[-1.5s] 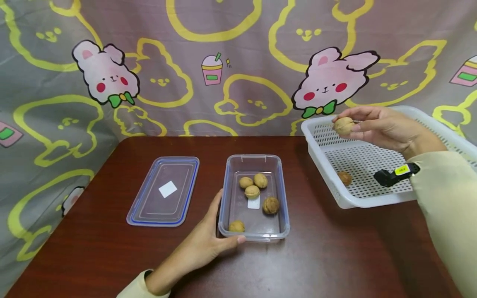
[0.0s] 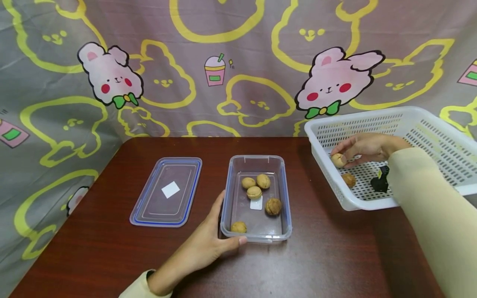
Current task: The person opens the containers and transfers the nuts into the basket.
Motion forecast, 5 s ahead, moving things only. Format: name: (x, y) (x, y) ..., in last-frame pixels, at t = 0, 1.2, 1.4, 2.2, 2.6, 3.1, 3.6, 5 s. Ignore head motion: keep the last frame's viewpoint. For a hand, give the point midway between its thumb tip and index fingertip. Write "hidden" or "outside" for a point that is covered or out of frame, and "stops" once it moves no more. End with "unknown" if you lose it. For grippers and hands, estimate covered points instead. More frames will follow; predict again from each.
golden tan walnut: (238, 228) (238, 228) (238, 228) (238, 228) (238, 228) (236, 228) (235, 227) (291, 157)
right hand: (333, 160) (322, 126) (310, 135) (249, 202) (239, 217) (234, 226) (235, 232) (289, 156)

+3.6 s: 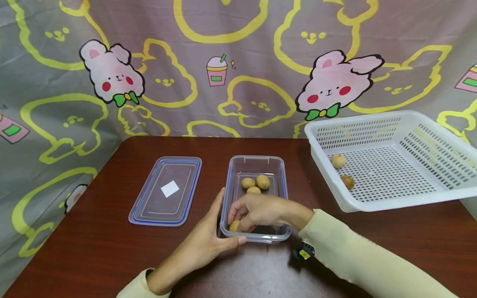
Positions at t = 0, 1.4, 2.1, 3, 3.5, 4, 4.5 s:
golden tan walnut: (236, 226) (293, 157) (353, 123) (355, 143) (351, 150) (351, 155) (361, 161)
right hand: (235, 232) (290, 157) (354, 120) (352, 140) (348, 151) (349, 154) (350, 130)

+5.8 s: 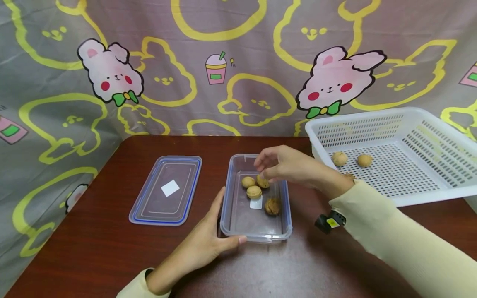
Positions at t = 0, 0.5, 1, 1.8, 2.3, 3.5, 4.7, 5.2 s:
light oval walnut: (254, 192) (253, 194) (243, 197) (236, 201) (240, 191) (335, 122) (356, 134) (352, 145)
right hand: (258, 174) (248, 188) (242, 196) (234, 203) (238, 192) (335, 118) (353, 132) (347, 146)

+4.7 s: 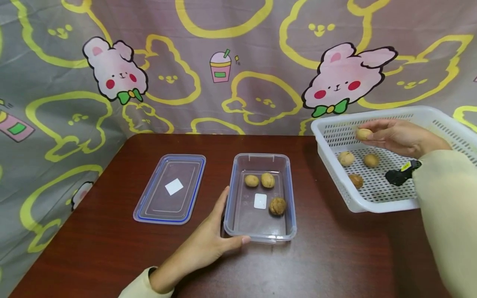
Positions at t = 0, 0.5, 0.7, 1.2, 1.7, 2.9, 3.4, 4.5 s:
light oval walnut: (364, 134) (359, 145) (356, 147) (356, 152) stops
tan walnut: (251, 180) (251, 180) (251, 180) (251, 180) (251, 180) (251, 180) (251, 180) (243, 191)
right hand: (361, 131) (354, 146) (353, 147) (359, 142) (365, 127) (292, 136) (257, 165) (242, 190)

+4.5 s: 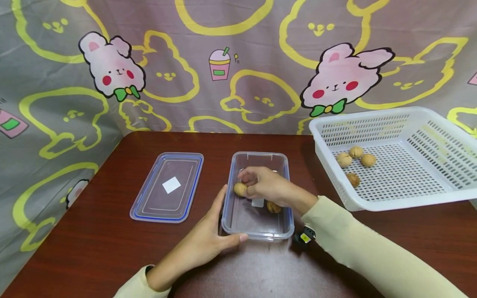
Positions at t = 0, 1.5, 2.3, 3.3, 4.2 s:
tan walnut: (241, 190) (256, 179) (343, 150) (371, 169) (365, 178)
right hand: (240, 188) (250, 177) (343, 146) (366, 168) (364, 176)

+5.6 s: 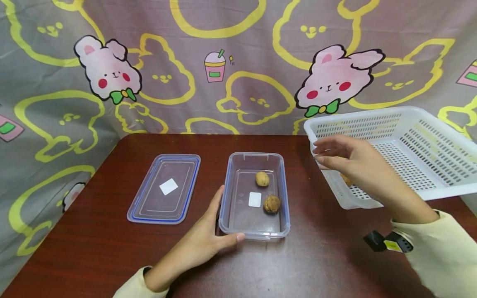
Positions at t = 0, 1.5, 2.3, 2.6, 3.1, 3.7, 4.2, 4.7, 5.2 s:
yellowish oval walnut: (262, 179) (255, 178) (241, 181) (239, 182) (237, 183) (244, 176) (267, 166) (323, 147) (366, 142)
right hand: (314, 153) (247, 170) (239, 180) (238, 181) (233, 183) (240, 176) (263, 165) (321, 145) (365, 140)

